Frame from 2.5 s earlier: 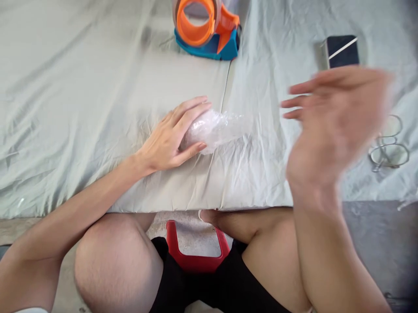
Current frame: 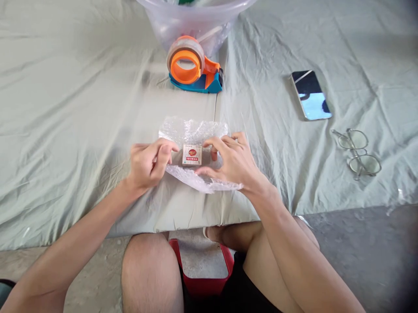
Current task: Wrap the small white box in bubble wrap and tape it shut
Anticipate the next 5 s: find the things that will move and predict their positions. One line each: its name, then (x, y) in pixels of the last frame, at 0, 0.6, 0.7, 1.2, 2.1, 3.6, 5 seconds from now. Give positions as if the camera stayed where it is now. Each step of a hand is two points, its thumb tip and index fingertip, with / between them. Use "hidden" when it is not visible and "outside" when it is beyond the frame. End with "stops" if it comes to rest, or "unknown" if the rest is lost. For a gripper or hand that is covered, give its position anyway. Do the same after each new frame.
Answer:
sheet of clear bubble wrap: (195, 153) (198, 160) (195, 152) (196, 152) (191, 152) (199, 138) (205, 137)
small white box with red logo: (192, 155) (247, 118) (244, 124) (239, 125) hidden (254, 120) (254, 120)
left hand: (183, 158)/(186, 155) (183, 154)/(191, 141) (185, 155)/(189, 136) (188, 163)/(186, 125) (184, 166)/(188, 126) (188, 155)/(185, 142) (168, 164)/(174, 164)
right hand: (191, 165)/(205, 156) (232, 129)/(240, 110) (239, 132)/(243, 110) (235, 138)/(236, 106) (230, 135)/(217, 112) (227, 166)/(220, 166) (229, 168)/(222, 170)

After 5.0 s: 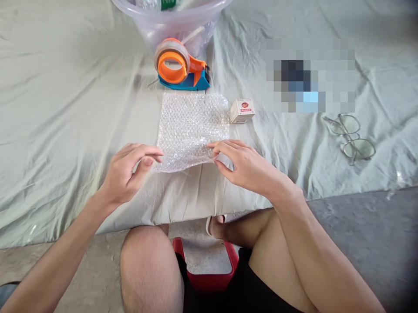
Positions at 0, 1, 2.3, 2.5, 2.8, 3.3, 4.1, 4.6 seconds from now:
sheet of clear bubble wrap: (193, 130) (195, 122) (198, 129) (197, 128) (197, 130) (198, 130) (194, 146) (195, 147)
left hand: (156, 155)/(165, 157) (180, 147)/(189, 138) (179, 147)/(188, 139) (180, 147)/(188, 139) (180, 147)/(189, 139) (180, 147)/(189, 139) (176, 148)/(182, 135) (177, 148)/(181, 127)
right hand: (219, 159)/(213, 162) (198, 180)/(195, 188) (272, 200)/(272, 219) (268, 198)/(270, 212) (270, 193)/(269, 208) (241, 217)/(246, 230) (217, 130)/(211, 112) (233, 122)/(230, 95)

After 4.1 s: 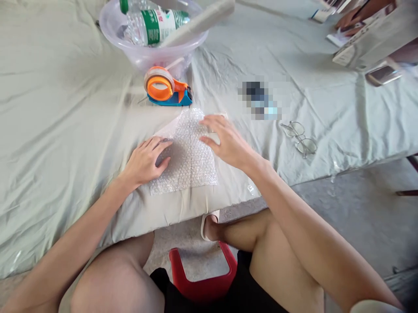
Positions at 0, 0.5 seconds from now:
right hand: (202, 139)/(195, 124) (214, 131)/(210, 110)

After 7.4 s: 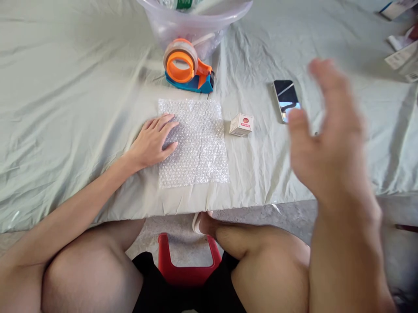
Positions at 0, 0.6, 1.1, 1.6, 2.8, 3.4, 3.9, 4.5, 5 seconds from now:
sheet of clear bubble wrap: (193, 142) (193, 142) (193, 142) (193, 142) (192, 144) (193, 149) (191, 150) (186, 146) (184, 148)
small white box with red logo: (241, 125) (244, 126) (198, 135) (193, 138) (193, 138) (192, 138) (192, 138) hidden hidden
left hand: (174, 141)/(179, 125) (175, 142)/(180, 125) (175, 143)/(180, 125) (164, 127)/(174, 113) (163, 136)/(171, 119) (170, 135)/(167, 112) (173, 128)/(160, 144) (179, 133)/(178, 146) (186, 143)/(172, 113)

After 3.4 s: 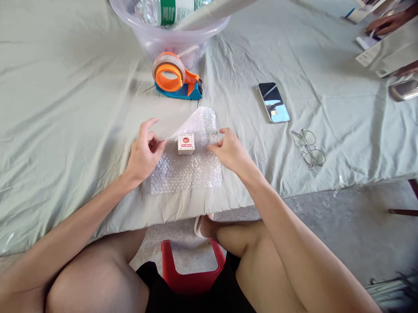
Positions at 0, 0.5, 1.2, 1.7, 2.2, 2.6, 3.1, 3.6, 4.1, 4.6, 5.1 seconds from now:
sheet of clear bubble wrap: (187, 155) (184, 156) (180, 152) (178, 155) (179, 156) (177, 170) (176, 172) (174, 166) (174, 155) stops
left hand: (164, 142)/(159, 121) (165, 136)/(154, 153) (172, 141)/(172, 153) (180, 149)/(164, 121) (182, 149)/(173, 130) (175, 150)/(172, 148) (158, 161)/(179, 156) (166, 163)/(181, 152) (177, 161)/(175, 159) (178, 146)/(162, 125) (173, 141)/(173, 141)
right hand: (209, 145)/(215, 131) (191, 143)/(191, 138) (177, 150)/(175, 148) (182, 145)/(184, 138) (177, 147)/(175, 140) (191, 153)/(182, 152) (199, 159)/(176, 154) (186, 160)/(176, 153) (181, 151)/(188, 162) (184, 146)/(190, 143) (182, 148)/(180, 159)

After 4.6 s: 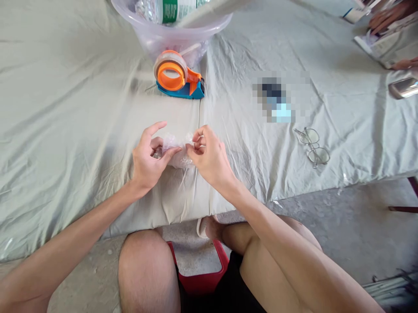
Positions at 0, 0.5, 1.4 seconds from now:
left hand: (182, 146)/(165, 125) (177, 141)/(177, 141) (186, 165)/(183, 135)
right hand: (188, 146)/(194, 143) (185, 148)/(184, 159) (195, 164)/(176, 149)

